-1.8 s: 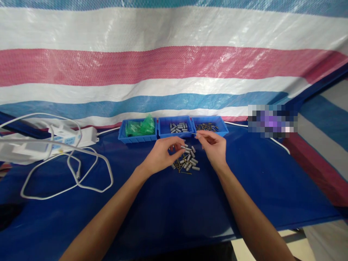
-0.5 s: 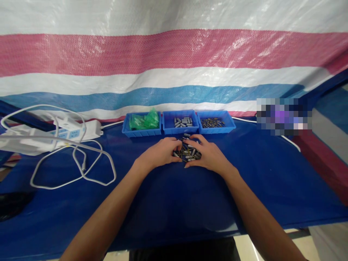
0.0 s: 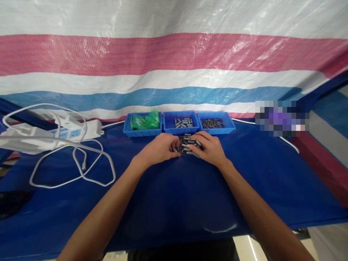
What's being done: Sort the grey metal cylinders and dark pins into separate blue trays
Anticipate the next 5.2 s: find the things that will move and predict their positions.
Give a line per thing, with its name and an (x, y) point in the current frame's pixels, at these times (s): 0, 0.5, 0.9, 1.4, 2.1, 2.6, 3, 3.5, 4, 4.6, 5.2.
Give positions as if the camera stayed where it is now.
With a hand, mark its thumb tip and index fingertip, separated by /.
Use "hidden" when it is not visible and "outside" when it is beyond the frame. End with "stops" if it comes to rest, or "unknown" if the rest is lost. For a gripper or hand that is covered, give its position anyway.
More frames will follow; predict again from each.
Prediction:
dark pin: hidden hidden hidden hidden hidden (179, 145) (178, 133) (184, 134) (187, 140) (190, 135) (205, 127)
left hand: (179, 154)/(178, 149) (184, 141)/(190, 131) (190, 138)/(187, 131) (191, 143)/(186, 133) (178, 153)/(182, 154) (174, 148)/(181, 146) (179, 132)/(179, 131) (185, 137)/(181, 130) (188, 144)/(187, 135) (186, 141)/(186, 138) (182, 151)/(181, 155)
right hand: (189, 146)/(189, 139) (193, 138)/(191, 134) (189, 142)/(188, 140) (191, 141)/(190, 137) (193, 136)/(193, 130) (195, 135)/(193, 132) (196, 135)/(194, 132) (190, 142)/(190, 133) (192, 140)/(191, 137) (195, 136)/(195, 133) (207, 129)/(208, 124)

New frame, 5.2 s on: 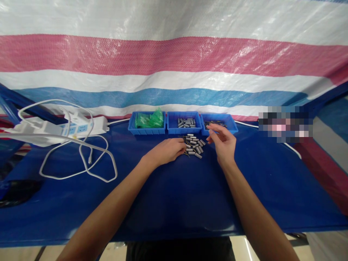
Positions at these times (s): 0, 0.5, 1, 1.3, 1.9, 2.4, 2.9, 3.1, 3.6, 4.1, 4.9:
dark pin: hidden (189, 139) (188, 135) (191, 138) (198, 133) (211, 128) hidden hidden hidden hidden hidden
dark pin: hidden hidden hidden hidden hidden hidden (180, 142) (180, 141) (183, 135) (187, 135) (190, 138)
left hand: (184, 150)/(183, 155) (188, 143)/(188, 145) (189, 136)/(188, 133) (190, 141)/(188, 134) (189, 144)/(187, 139) (181, 150)/(182, 149) (178, 147)/(182, 144) (178, 145)/(182, 141) (183, 138)/(184, 132) (188, 139)/(186, 132) (191, 138)/(189, 138)
right hand: (209, 130)/(210, 126) (208, 131)/(208, 128) (197, 141)/(196, 133) (196, 142)/(194, 136) (203, 133)/(203, 131) (212, 130)/(212, 126) (212, 130)/(211, 129) (212, 130)/(211, 129) (205, 134)/(203, 131) (198, 140)/(196, 132) (195, 142)/(194, 139)

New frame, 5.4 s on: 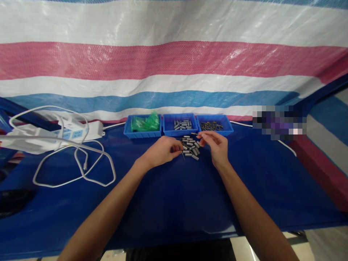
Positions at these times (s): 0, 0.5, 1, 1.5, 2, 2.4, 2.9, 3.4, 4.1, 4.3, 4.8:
dark pin: hidden hidden (181, 143) (182, 138) (185, 139) (187, 143) (206, 128) hidden hidden hidden hidden
left hand: (181, 151)/(184, 152) (180, 154)/(180, 158) (182, 145)/(182, 145) (183, 139)/(184, 136) (183, 143)/(183, 135) (185, 144)/(185, 138) (176, 150)/(180, 150) (177, 148)/(179, 151) (180, 145)/(186, 145) (183, 143)/(188, 143) (186, 139)/(183, 141)
right hand: (202, 134)/(199, 133) (205, 132)/(204, 129) (201, 134)/(200, 132) (193, 141)/(193, 136) (191, 146)/(190, 139) (190, 145)/(189, 142) (206, 131)/(208, 125) (203, 133)/(204, 130) (202, 133)/(202, 131) (200, 134)/(200, 132) (192, 147)/(190, 137)

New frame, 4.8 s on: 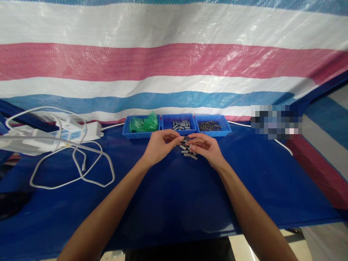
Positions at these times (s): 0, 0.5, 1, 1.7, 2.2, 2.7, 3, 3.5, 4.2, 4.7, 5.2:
dark pin: hidden hidden hidden hidden hidden (182, 162) (182, 162) (182, 162) (184, 158) (184, 142) (180, 138)
left hand: (185, 139)/(182, 141) (186, 141)/(181, 144) (182, 145)/(181, 145) (171, 146)/(173, 146) (172, 143)/(174, 142) (181, 138)/(181, 137) (184, 141)/(183, 141) (182, 160)/(181, 162) (181, 161)/(181, 164) (182, 146)/(183, 144) (181, 137)/(177, 146)
right hand: (190, 147)/(189, 137) (191, 144)/(190, 139) (192, 142)/(191, 139) (200, 134)/(199, 131) (198, 136)/(196, 133) (186, 146)/(186, 137) (187, 145)/(186, 141) (193, 140)/(192, 132) (193, 140)/(192, 134) (192, 140)/(191, 136) (188, 147)/(187, 137)

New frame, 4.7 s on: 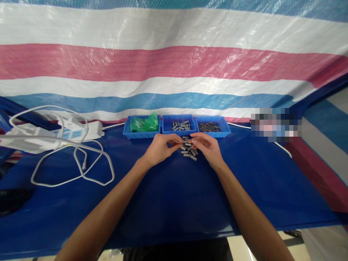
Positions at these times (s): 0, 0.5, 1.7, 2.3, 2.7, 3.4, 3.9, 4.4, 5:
dark pin: hidden hidden hidden hidden (180, 140) (183, 141) (185, 142) (203, 129) hidden
left hand: (181, 146)/(183, 145) (180, 137)/(176, 147) (174, 146)/(177, 147) (172, 146)/(180, 138) (181, 143)/(183, 139) (186, 139)/(181, 148) (187, 145)/(184, 147) (177, 146)/(180, 146) (172, 144)/(178, 143)
right hand: (191, 141)/(190, 136) (188, 148)/(187, 138) (203, 135)/(207, 128) (200, 136)/(202, 132) (195, 137)/(198, 134) (188, 146)/(188, 141) (188, 146)/(188, 143) (202, 133)/(204, 129) (202, 135)/(205, 129)

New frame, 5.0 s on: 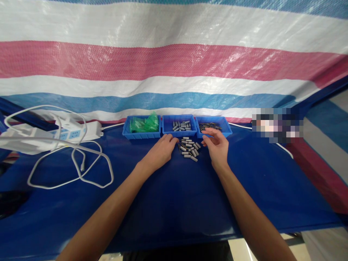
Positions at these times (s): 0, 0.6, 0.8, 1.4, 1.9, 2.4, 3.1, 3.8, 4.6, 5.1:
dark pin: hidden (182, 139) (182, 138) (186, 142) (205, 130) hidden hidden hidden hidden hidden
dark pin: hidden hidden hidden hidden hidden hidden (179, 141) (183, 140) (186, 143) (207, 129)
left hand: (173, 145)/(179, 143) (185, 141)/(181, 143) (184, 138)/(180, 145) (187, 143)/(184, 145) (179, 147)/(188, 144) (178, 147)/(182, 148) (176, 143)/(182, 141) (183, 143)/(183, 134) (186, 145)/(184, 133) (179, 149)/(181, 147)
right hand: (203, 136)/(206, 130) (191, 146)/(190, 138) (189, 147)/(188, 139) (190, 146)/(190, 142) (204, 134)/(205, 129) (202, 135)/(204, 128) (202, 136)/(202, 131) (194, 140)/(193, 136) (189, 147)/(188, 144) (207, 132)/(208, 127)

